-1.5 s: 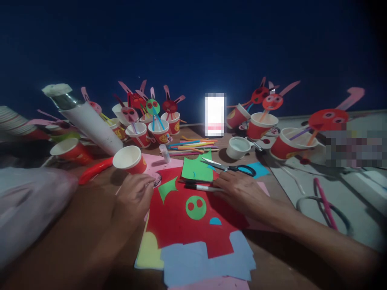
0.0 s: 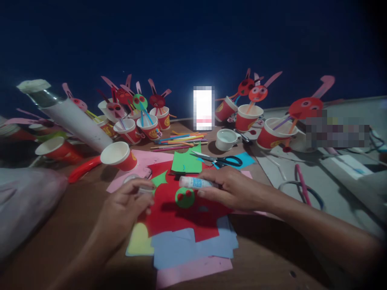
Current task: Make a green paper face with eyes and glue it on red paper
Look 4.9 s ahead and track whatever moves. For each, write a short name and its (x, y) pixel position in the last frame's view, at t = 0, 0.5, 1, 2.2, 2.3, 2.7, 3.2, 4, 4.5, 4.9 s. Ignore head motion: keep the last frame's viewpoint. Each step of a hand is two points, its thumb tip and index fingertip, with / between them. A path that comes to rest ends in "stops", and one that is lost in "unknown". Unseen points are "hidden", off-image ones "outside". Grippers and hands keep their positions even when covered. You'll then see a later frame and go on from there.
white glue stick: (195, 183) (197, 178) (197, 178) (186, 186) (186, 190) stops
clear glue stick cap: (146, 192) hidden hidden (158, 174) stops
left hand: (148, 189)/(149, 185) (148, 206)/(153, 196) (154, 186)/(158, 177) (185, 185)/(183, 184) (184, 188)/(183, 187) (184, 191)/(182, 190) (182, 190)/(180, 189) (181, 191)/(180, 187) stops
right hand: (201, 193)/(202, 192) (199, 187)/(198, 187) (199, 187)/(197, 185) (194, 193)/(201, 196) (194, 190)/(202, 208) (195, 190)/(206, 199) (197, 194)/(202, 196) (193, 199)/(201, 207) (194, 194)/(205, 209) (193, 196)/(202, 203)

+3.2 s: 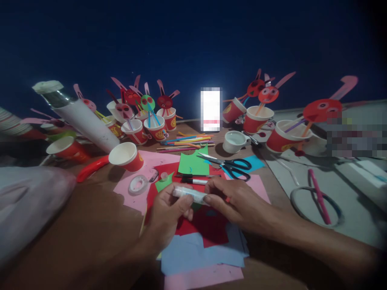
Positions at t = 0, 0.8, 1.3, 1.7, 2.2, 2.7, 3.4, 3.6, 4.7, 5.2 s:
white glue stick: (192, 195) (193, 195) (194, 197) (193, 195) (197, 196) (218, 152) (213, 162) (213, 163) (215, 169) (229, 156)
small blue paper semicircle: hidden hidden hidden hidden hidden hidden hidden hidden (219, 211) (200, 193)
left hand: (192, 193)/(188, 192) (192, 195)/(189, 191) (192, 198)/(190, 192) (191, 197)/(188, 192) (197, 201)/(193, 188) (209, 213)/(212, 211) (206, 214)/(208, 214) (207, 215)/(208, 219) (213, 210)/(214, 214) (199, 192)/(196, 187)
right hand: (206, 199)/(211, 201) (204, 204)/(211, 212) (205, 199)/(215, 214) (204, 201)/(213, 208) (204, 198)/(204, 193) (230, 155)/(228, 160) (225, 163)/(225, 167) (225, 164)/(225, 169) (218, 169)/(219, 166) (228, 159)/(232, 156)

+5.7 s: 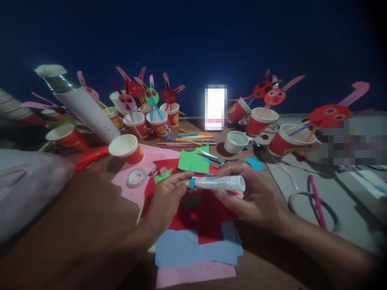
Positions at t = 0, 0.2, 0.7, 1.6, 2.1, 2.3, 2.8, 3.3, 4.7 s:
white glue stick: (220, 184) (214, 190) (210, 191) (213, 191) (213, 191) (216, 189) (217, 185) (218, 182) (212, 189)
small blue paper semicircle: (193, 183) (193, 182) (198, 178) (199, 177) (199, 178) (201, 177) (200, 184) (202, 183) (200, 180)
left hand: (193, 180)/(193, 174) (193, 181)/(194, 174) (193, 189)/(199, 178) (196, 191)/(199, 173) (197, 192)/(200, 173) (199, 195)/(202, 174) (198, 194)/(203, 176) (197, 192)/(202, 177) (196, 191)/(202, 176)
right hand: (217, 188)/(220, 181) (214, 197)/(212, 188) (210, 195)/(206, 188) (212, 194)/(206, 185) (211, 194)/(206, 184) (211, 193)/(207, 182) (213, 191)/(209, 179) (213, 186)/(211, 178) (210, 194)/(205, 185)

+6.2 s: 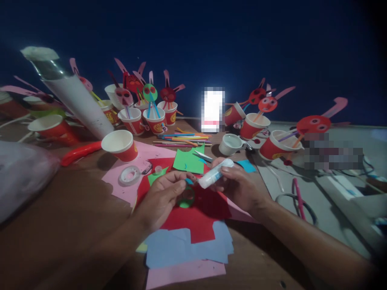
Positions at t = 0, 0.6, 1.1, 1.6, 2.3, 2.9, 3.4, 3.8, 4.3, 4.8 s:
white glue stick: (215, 174) (194, 175) (186, 178) (186, 177) (187, 177) (186, 175) (190, 177) (181, 169) (132, 132) (172, 167)
clear glue stick cap: (158, 170) (158, 170) (158, 170) (158, 170) (158, 170) (158, 170) (158, 170) (158, 170) (177, 162) (199, 154)
small blue paper semicircle: (189, 181) (198, 190) hidden hidden hidden hidden hidden (194, 188) (150, 159) (175, 191)
left hand: (190, 182)/(191, 182) (198, 191)/(194, 192) (193, 186)/(188, 188) (190, 185)/(187, 187) (190, 186)/(188, 188) (188, 183)/(186, 184) (193, 186)/(190, 187) (191, 186)/(188, 186) (155, 160)/(149, 159) (173, 189)/(175, 192)
right hand: (219, 169)/(214, 169) (202, 182)/(202, 181) (201, 177)/(190, 200) (200, 179)/(192, 201) (200, 182)/(193, 198) (199, 185)/(196, 201) (192, 193)/(200, 192) (191, 198)/(197, 193) unknown

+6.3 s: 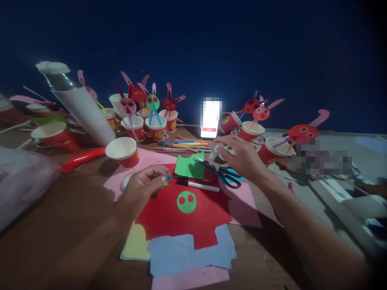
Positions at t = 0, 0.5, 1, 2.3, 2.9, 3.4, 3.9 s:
small blue paper semicircle: (169, 176) (173, 180) (177, 185) (179, 188) (177, 187) (171, 178) (142, 161)
left hand: (168, 179)/(165, 178) (170, 181)/(168, 181) (175, 185)/(172, 186) (177, 187)/(175, 188) (177, 186)/(174, 188) (169, 178)/(166, 179) (143, 164)/(138, 163)
right hand: (221, 148)/(215, 141) (220, 150)/(216, 143) (208, 168)/(208, 172) (213, 168)/(212, 169) (221, 165)/(221, 168) (193, 168)/(194, 170) (194, 165)/(194, 168)

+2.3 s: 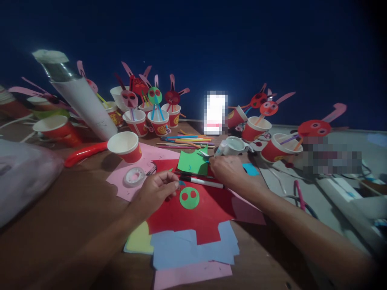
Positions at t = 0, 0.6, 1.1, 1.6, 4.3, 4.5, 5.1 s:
small blue paper semicircle: (181, 184) (180, 184) (174, 174) (144, 156) (156, 164) (182, 182) (188, 196)
left hand: (179, 183)/(177, 184) (179, 182)/(176, 184) (171, 174)/(168, 175) (145, 159)/(140, 158) (161, 168)/(156, 167) (178, 183)/(175, 181) (187, 197)/(185, 198)
right hand: (216, 164)/(215, 165) (224, 161)/(225, 164) (195, 164)/(197, 166) (196, 161)/(197, 164) unknown

